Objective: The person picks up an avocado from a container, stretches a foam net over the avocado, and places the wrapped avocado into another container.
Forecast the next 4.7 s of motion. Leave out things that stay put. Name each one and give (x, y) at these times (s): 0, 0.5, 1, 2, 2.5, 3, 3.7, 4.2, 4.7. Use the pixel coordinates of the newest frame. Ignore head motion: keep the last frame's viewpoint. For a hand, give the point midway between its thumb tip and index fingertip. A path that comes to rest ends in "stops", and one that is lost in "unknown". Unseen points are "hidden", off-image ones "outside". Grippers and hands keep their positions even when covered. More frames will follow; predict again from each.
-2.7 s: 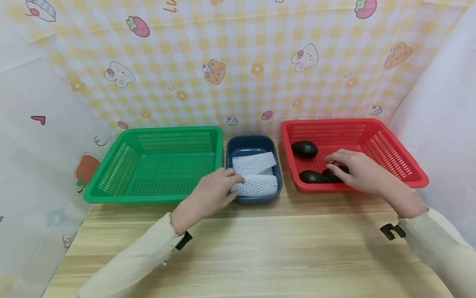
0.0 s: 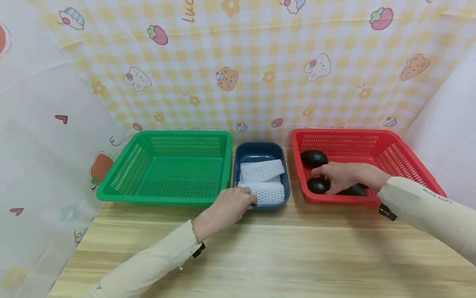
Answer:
dark avocado: (319, 185) (320, 183) (323, 178) (313, 174) (307, 180) (301, 187) (293, 197) (290, 204) (287, 211)
right hand: (314, 189) (316, 186) (321, 180) (312, 177) (303, 185) (297, 190) (290, 198) (286, 206) (283, 213)

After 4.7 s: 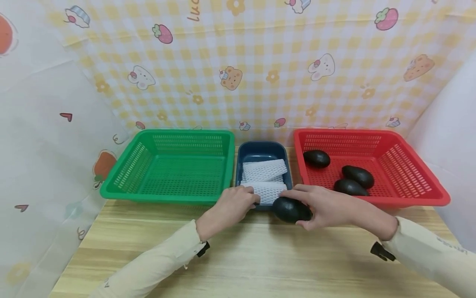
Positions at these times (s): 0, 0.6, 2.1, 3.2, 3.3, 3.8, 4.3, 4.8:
dark avocado: (291, 210) (287, 218) (275, 228) (274, 228) (274, 228) (274, 228) (274, 231) (274, 232)
left hand: (253, 207) (253, 207) (253, 206) (252, 205) (252, 205) (252, 205) (253, 206) (259, 191)
right hand: (286, 212) (282, 221) (270, 231) stops

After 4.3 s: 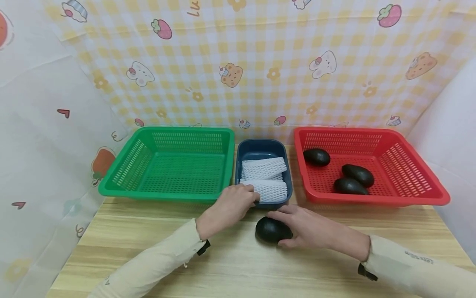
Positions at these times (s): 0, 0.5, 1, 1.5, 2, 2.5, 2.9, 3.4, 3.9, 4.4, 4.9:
white foam net sleeve: (264, 191) (266, 190) (267, 191) (268, 184) (265, 175) (266, 170) (268, 171) (266, 176) (261, 180) stops
left hand: (253, 204) (258, 189) (253, 188) (254, 179) (250, 173) (250, 168) (254, 170) (242, 170) (239, 173) (236, 166) (236, 168)
right hand: (271, 232) (270, 233) (271, 233) (271, 233) (272, 231) (288, 182) (281, 178) (280, 180) (277, 182) (279, 189) (278, 193)

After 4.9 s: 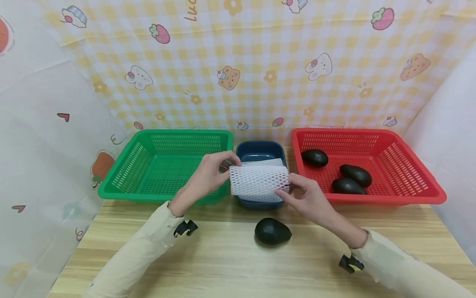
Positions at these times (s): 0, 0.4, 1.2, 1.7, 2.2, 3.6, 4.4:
dark avocado: (272, 232) (272, 232) (272, 232) (272, 232) (273, 232) (279, 216) (292, 199)
right hand: (276, 194) (275, 195) (271, 207) (274, 212) (268, 234) (275, 219) (288, 203)

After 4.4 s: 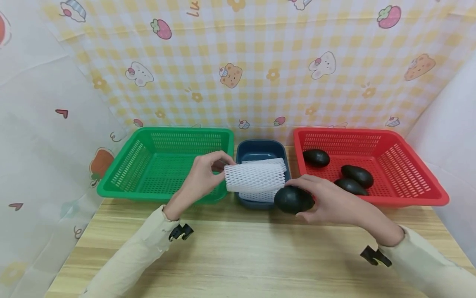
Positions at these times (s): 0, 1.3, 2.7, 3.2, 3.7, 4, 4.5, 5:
dark avocado: (294, 199) (304, 183) (294, 181) (289, 183) (283, 182) (283, 182) stops
white foam net sleeve: (254, 178) (255, 179) (255, 179) (256, 179) (258, 180) (259, 180) (262, 180) (265, 179)
left hand: (230, 170) (231, 171) (232, 169) (235, 168) (237, 170) (237, 171) (250, 173) (261, 181)
right hand: (290, 203) (300, 186) (292, 183) (287, 185) (281, 180) stops

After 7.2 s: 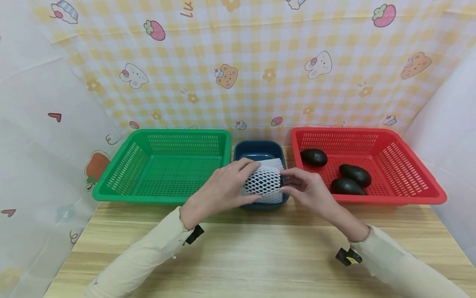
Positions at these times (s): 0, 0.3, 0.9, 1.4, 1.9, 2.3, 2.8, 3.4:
right hand: (278, 185) (276, 186) (270, 186) (268, 187) (278, 184) (272, 178) (257, 186) (258, 185)

